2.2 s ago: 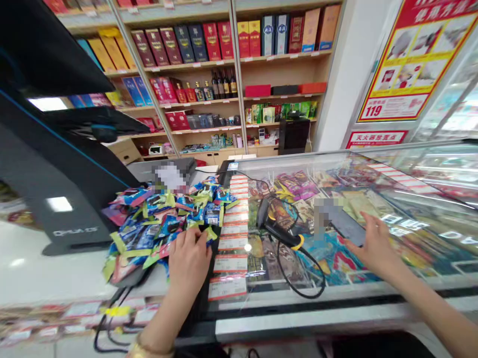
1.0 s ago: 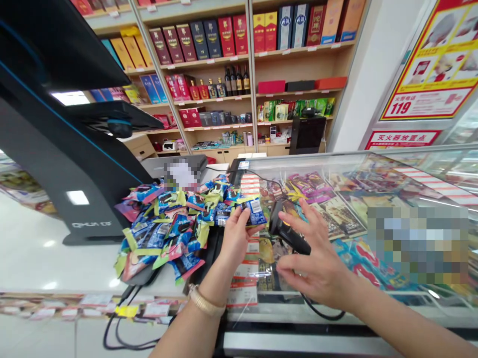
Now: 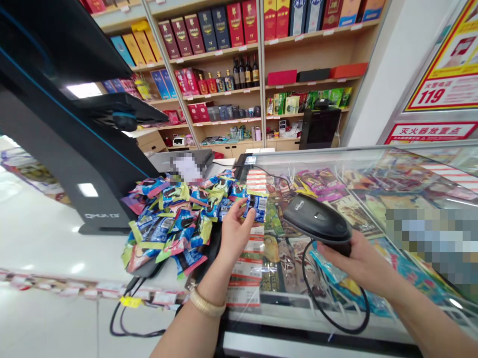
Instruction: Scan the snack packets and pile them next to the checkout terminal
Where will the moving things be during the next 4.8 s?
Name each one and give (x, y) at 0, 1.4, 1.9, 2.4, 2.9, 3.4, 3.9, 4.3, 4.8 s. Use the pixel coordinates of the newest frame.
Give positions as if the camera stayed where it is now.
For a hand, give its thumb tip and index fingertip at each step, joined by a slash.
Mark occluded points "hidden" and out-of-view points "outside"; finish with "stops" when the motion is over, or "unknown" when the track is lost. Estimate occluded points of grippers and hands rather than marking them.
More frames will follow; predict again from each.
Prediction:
black handheld barcode scanner: (317, 221) (332, 195) (324, 199) (342, 202) (320, 235) (319, 238) (357, 207) (349, 206) (336, 208)
blue snack packet with green ends: (255, 207) (321, 209) (328, 209) stops
blue snack packet with green ends: hidden hidden hidden hidden (286, 222) (289, 222) (320, 227) (330, 233) (330, 233)
left hand: (259, 210)/(249, 201) (314, 204)/(314, 204) (251, 208)/(253, 191) (228, 217)/(233, 211) (265, 204)/(262, 213) (268, 205)/(267, 215) (298, 208)/(299, 217) (294, 209)/(293, 206) (242, 197)/(244, 186)
right hand: (314, 246)/(313, 244) (330, 214)/(338, 220) (328, 219)/(329, 221) (344, 222)/(347, 224) (342, 257)/(332, 252) (339, 259)/(333, 255) (368, 225)/(361, 220) (359, 223)/(354, 219) (350, 227)/(344, 220)

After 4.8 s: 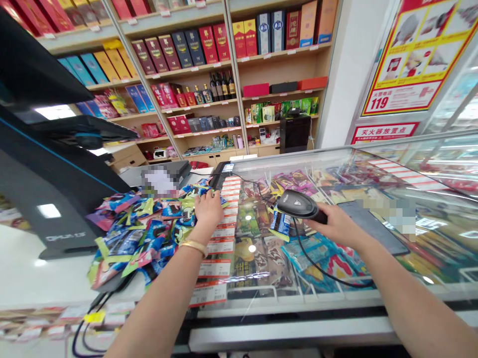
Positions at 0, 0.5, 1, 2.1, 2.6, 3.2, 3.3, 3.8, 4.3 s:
black handheld barcode scanner: (300, 206) (295, 209) (296, 211) (318, 196) (310, 200) (307, 204) (306, 204) (299, 215) (297, 221)
blue snack packet with pink ends: hidden hidden (250, 200) (272, 214) (265, 217) stops
blue snack packet with green ends: hidden hidden hidden hidden hidden (223, 199) (226, 197) (240, 206) (245, 209)
left hand: (216, 205)/(219, 194) (216, 198)/(218, 196) (245, 205)/(239, 204) (270, 213)/(266, 217) (225, 202)/(220, 192) (215, 198)/(216, 195) (219, 196)/(221, 194) (238, 209)/(244, 204) (241, 207)/(253, 207)
right hand: (303, 221)/(301, 216) (300, 223)/(296, 218) (298, 227)/(293, 219) (318, 210)/(319, 208) (312, 215)/(311, 211) (307, 219)/(305, 212) (306, 220)/(304, 213) (305, 230)/(302, 228) (305, 235)/(306, 235)

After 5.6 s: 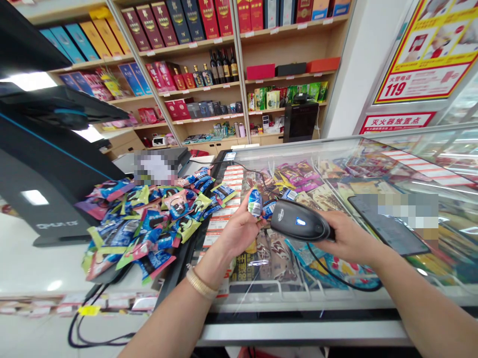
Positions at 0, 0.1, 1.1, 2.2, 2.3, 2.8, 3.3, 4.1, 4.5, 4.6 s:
black handheld barcode scanner: (300, 221) (304, 217) (321, 192) (312, 206) (310, 207) (310, 209) (330, 188) (317, 198) (314, 200) (312, 207)
blue snack packet with green ends: (255, 203) (253, 202) (270, 203) hidden hidden hidden hidden hidden hidden hidden
blue snack packet with green ends: hidden hidden hidden (251, 197) (253, 196) (253, 197) (271, 220) (281, 244) stops
blue snack packet with green ends: hidden hidden hidden hidden hidden hidden hidden hidden (220, 195) (230, 200)
left hand: (258, 221)/(255, 185) (258, 220)/(256, 186) (237, 196)/(228, 181) (250, 200)/(245, 190) (252, 202)/(246, 189) (254, 204)/(248, 189) (273, 225)/(275, 212) (207, 207)/(201, 195) (216, 188)/(222, 185) (221, 188)/(233, 189)
right hand: (306, 239)/(306, 236) (310, 233)/(310, 231) (323, 208)/(320, 201) (316, 223)/(312, 218) (317, 225)/(312, 220) (313, 225)/(309, 222) (327, 206)/(326, 202) (317, 213)/(316, 207) (315, 219)/(312, 209) (316, 224)/(308, 210)

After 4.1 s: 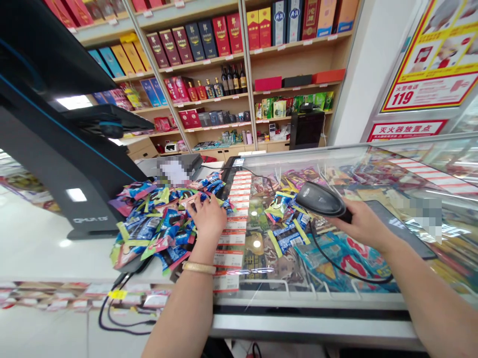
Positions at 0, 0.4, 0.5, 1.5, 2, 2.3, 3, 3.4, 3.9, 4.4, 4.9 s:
black handheld barcode scanner: (322, 201) (319, 203) (317, 210) (309, 220) (322, 207) (329, 198) (324, 201) (321, 205) (300, 223) (309, 212) (321, 200)
blue snack packet with green ends: hidden (232, 197) (241, 202) (262, 213) (262, 214) (286, 220) (280, 230) stops
blue snack packet with pink ends: hidden hidden hidden (224, 208) (224, 208) (224, 208) (233, 206) (245, 198) (266, 205) (263, 207) (266, 215)
left hand: (219, 208)/(213, 197) (228, 190)/(233, 188) (232, 191)/(243, 191) (267, 204)/(272, 205) (270, 208)/(271, 203) (298, 240)/(300, 217) (233, 212)/(233, 201) (252, 204)/(241, 190) (266, 213)/(264, 194) (268, 213)/(256, 194) (274, 221)/(267, 206)
right hand: (322, 215)/(321, 210) (321, 220)/(317, 212) (321, 225)/(314, 213) (316, 234)/(310, 228) (323, 223)/(317, 215) (328, 213)/(325, 207) (322, 216)/(321, 209) (323, 218)/(319, 211) (309, 237)/(301, 227) (315, 227)/(309, 219) (324, 216)/(322, 208)

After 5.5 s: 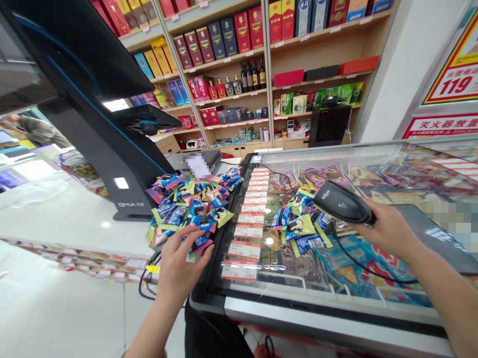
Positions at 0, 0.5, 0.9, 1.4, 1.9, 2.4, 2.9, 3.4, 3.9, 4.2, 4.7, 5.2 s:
black handheld barcode scanner: (343, 204) (338, 209) (337, 211) (328, 227) (341, 214) (349, 207) (345, 211) (342, 211) (342, 214) (342, 213) (353, 209) (365, 206)
blue snack packet with pink ends: hidden (193, 226) (231, 215) (283, 219) (286, 225) (306, 264) stops
blue snack packet with pink ends: hidden hidden hidden hidden hidden (200, 242) (199, 242) (196, 236) (273, 205) (291, 203) (305, 208) (342, 244)
left hand: (207, 241)/(205, 231) (185, 225)/(189, 222) (222, 203)/(224, 204) (277, 204)/(280, 210) (284, 209)/(288, 216) (295, 240)/(298, 230) (202, 245)/(198, 236) (194, 236)/(196, 235) (266, 212)/(269, 209) (286, 214)/(291, 210) (297, 222)/(305, 219) (341, 269)/(352, 263)
right hand: (346, 218)/(344, 210) (342, 222)/(336, 208) (340, 226)/(335, 215) (337, 240)/(330, 231) (347, 229)/(337, 218) (353, 220)/(347, 213) (349, 226)/(341, 214) (347, 227)/(340, 219) (345, 229)/(335, 217) (348, 230)/(341, 222) (355, 224)/(345, 212) (361, 219)/(363, 214)

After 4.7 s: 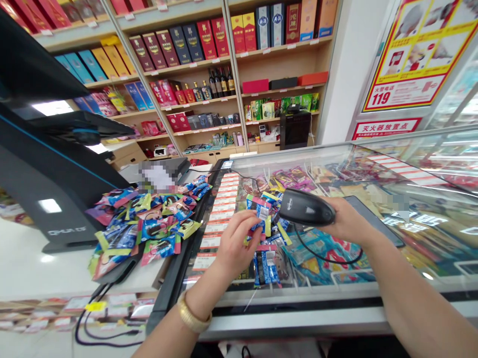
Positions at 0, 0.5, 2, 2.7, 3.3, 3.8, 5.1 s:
black handheld barcode scanner: (306, 209) (316, 204) (299, 221) (296, 227) (309, 209) (305, 214) (299, 220)
blue snack packet with pink ends: (261, 214) (300, 242) (299, 259) stops
blue snack packet with pink ends: hidden (159, 252) (222, 219) (246, 214) (253, 249) (247, 257) (247, 257)
left hand: (258, 228)/(263, 224) (301, 266)/(310, 259) (219, 214)/(225, 214) (247, 211)/(242, 210) (253, 267)/(255, 241) (187, 240)/(196, 227) (191, 217)/(191, 217)
right hand: (308, 222)/(300, 212) (314, 216)/(316, 212) (301, 228)/(296, 222) (300, 236)/(292, 230) (313, 217)/(306, 210) (308, 223)/(302, 215) (303, 227)/(295, 218)

